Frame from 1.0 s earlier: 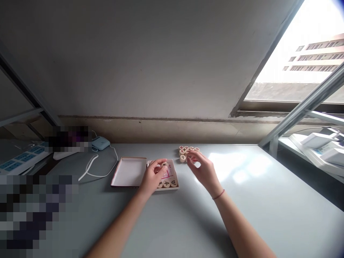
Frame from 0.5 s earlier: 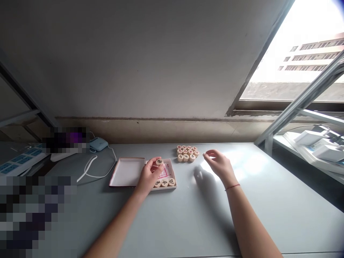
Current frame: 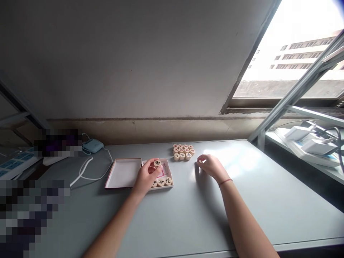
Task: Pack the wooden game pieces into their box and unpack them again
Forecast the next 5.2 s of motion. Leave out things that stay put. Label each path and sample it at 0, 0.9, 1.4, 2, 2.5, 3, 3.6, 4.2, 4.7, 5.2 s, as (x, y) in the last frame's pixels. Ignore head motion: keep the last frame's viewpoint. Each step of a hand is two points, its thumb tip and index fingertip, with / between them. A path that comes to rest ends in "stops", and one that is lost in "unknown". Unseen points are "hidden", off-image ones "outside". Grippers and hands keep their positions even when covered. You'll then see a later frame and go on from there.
shallow cardboard box base: (161, 174) (161, 174) (161, 174) (161, 174) (161, 174) (161, 174) (161, 174) (158, 169) stops
round wooden chess piece: (157, 163) (180, 158) (196, 158) (194, 156) stops
round wooden chess piece: hidden hidden hidden hidden (146, 183) (156, 172) (182, 166) (177, 165) stops
round wooden chess piece: hidden hidden hidden hidden hidden hidden hidden (150, 181) (148, 180) (159, 171)
left hand: (161, 166)/(159, 160) (165, 173)/(167, 163) (162, 173)/(167, 170) (156, 170)/(160, 169) (149, 187)/(149, 184) (161, 172)/(158, 174) (156, 188)/(160, 180) (157, 183)/(158, 172) (151, 186)/(149, 181) (158, 169)/(158, 167)
right hand: (200, 162)/(198, 162) (180, 160)/(179, 157) (197, 159)/(198, 159) (196, 159)/(195, 156) (165, 170)/(167, 176) (162, 177)/(157, 171) (182, 169)/(183, 170) (179, 166)/(179, 167) (167, 172)/(167, 172) (162, 177)/(159, 170)

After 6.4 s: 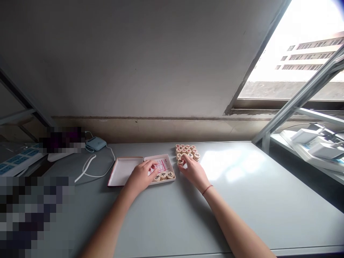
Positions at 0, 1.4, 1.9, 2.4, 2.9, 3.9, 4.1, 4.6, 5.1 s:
round wooden chess piece: (157, 178) (162, 168) (189, 163) (186, 165) (186, 165) (185, 165) (185, 165) hidden hidden
round wooden chess piece: hidden hidden hidden hidden (163, 172) (191, 158) (189, 159) (187, 163) (185, 161)
left hand: (156, 168)/(159, 167) (167, 168)/(165, 168) (161, 178)/(157, 178) (157, 176)/(156, 180) (162, 169)/(161, 172) (167, 183)/(170, 171) (165, 183)/(170, 173) (165, 182)/(170, 173) (166, 180)/(166, 173)
right hand: (182, 165)/(181, 163) (166, 176)/(162, 170) (189, 167)/(191, 168) (187, 165)/(187, 166) (171, 171)/(169, 166) (190, 161)/(189, 158) (190, 163)/(190, 163) (187, 166)/(187, 164) (182, 162)/(183, 159)

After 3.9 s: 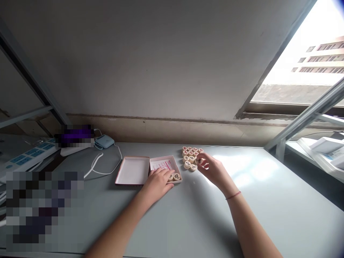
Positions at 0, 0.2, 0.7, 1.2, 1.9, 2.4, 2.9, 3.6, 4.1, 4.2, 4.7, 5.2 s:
round wooden chess piece: (199, 161) (197, 162) (194, 165) stops
round wooden chess piece: (171, 178) (171, 178) (171, 178) (171, 178) (171, 173) (204, 165) (201, 167) (200, 168) (200, 168) (200, 168) (200, 168) hidden
round wooden chess piece: hidden hidden hidden hidden hidden (170, 178) (169, 177) (182, 168) (205, 162) (205, 162) (207, 162) (201, 166)
left hand: (173, 184)/(176, 172) (171, 184)/(176, 175) (171, 184)/(176, 175) (173, 181)/(172, 175) (177, 174)/(176, 177) (175, 182)/(173, 176) (172, 181)/(170, 178) (175, 172)/(174, 170) (178, 180)/(181, 178) stops
right hand: (198, 164)/(197, 160) (197, 166)/(197, 166) (195, 168)/(195, 167) (189, 165)/(190, 161) (175, 177)/(169, 176) (205, 168)/(203, 169) (200, 167)/(201, 170) (183, 170)/(180, 169) (205, 165)/(205, 167) (205, 165)/(205, 167) (207, 167)/(207, 166) (203, 170)/(202, 169)

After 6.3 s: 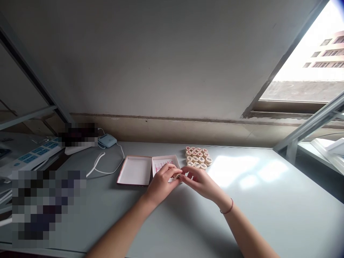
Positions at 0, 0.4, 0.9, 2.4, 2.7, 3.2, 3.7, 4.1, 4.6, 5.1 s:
folded red-lined game sheet: (163, 167) (163, 167) (163, 167) (163, 167) (163, 167) (163, 167) (163, 167) (163, 167) (163, 167) (156, 170)
round wooden chess piece: (179, 175) (202, 167) (214, 174) (210, 169) (211, 170) hidden hidden hidden hidden hidden
round wooden chess piece: hidden (177, 178) (179, 181) (178, 178) (180, 174) (201, 161) (213, 167) (211, 167) stops
left hand: (181, 178)/(183, 173) (183, 184)/(184, 170) (179, 182)/(184, 180) (176, 179)/(183, 177) (176, 174)/(182, 171) (179, 185)/(181, 173) (175, 184)/(178, 178) (175, 183)/(178, 177) (174, 183)/(174, 172) (151, 185)/(157, 176)
right hand: (180, 176)/(180, 179) (202, 167)/(205, 173) (215, 173)/(222, 182) (206, 166)/(208, 170) (183, 176)/(182, 174) (199, 162)/(197, 162) (215, 167)/(214, 168) (211, 170)/(212, 166) (200, 163)/(199, 160) (167, 166)/(166, 165)

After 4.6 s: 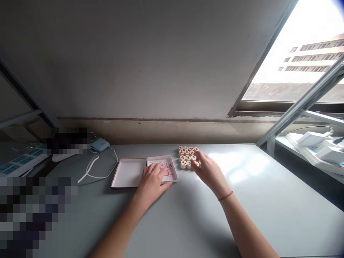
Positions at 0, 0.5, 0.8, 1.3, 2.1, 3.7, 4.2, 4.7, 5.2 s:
red-edged box lid: (129, 173) (129, 173) (129, 173) (131, 171) (134, 169) stops
folded red-lined game sheet: (163, 169) (153, 170) (151, 170) (196, 192) (197, 185) (199, 180) stops
left hand: (168, 183)/(168, 172) (146, 186)/(152, 177) (149, 186)/(151, 185) (150, 185)/(151, 186) (153, 177)/(153, 182) (186, 196)/(183, 196) (173, 187)/(175, 190) (161, 190)/(164, 193) (162, 188)/(164, 193)
right hand: (193, 161)/(192, 158) (162, 166)/(160, 165) (162, 164)/(161, 164) (198, 182)/(197, 178) (197, 187)/(193, 188) unknown

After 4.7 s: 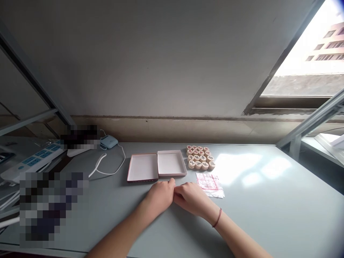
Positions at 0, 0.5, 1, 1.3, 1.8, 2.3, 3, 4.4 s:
shallow cardboard box base: (171, 163) (171, 163) (171, 163) (171, 163) (171, 163) (171, 163) (171, 163) (177, 183)
folded red-lined game sheet: (210, 184) (210, 184) (210, 184) (210, 184) (210, 184) (210, 184) (210, 184) (175, 185)
left hand: (168, 189)/(171, 192) (169, 188)/(171, 193) (169, 188)/(171, 193) (169, 188)/(171, 192) (170, 187)/(171, 193) (170, 187)/(171, 193) (176, 185)/(177, 190) (181, 203)/(186, 206)
right hand: (178, 194)/(183, 203) (179, 194)/(184, 203) (179, 194)/(184, 201) (179, 194)/(184, 201) (179, 195)/(185, 200) (179, 195)/(185, 200) (190, 189)/(193, 193) (181, 185)/(178, 187)

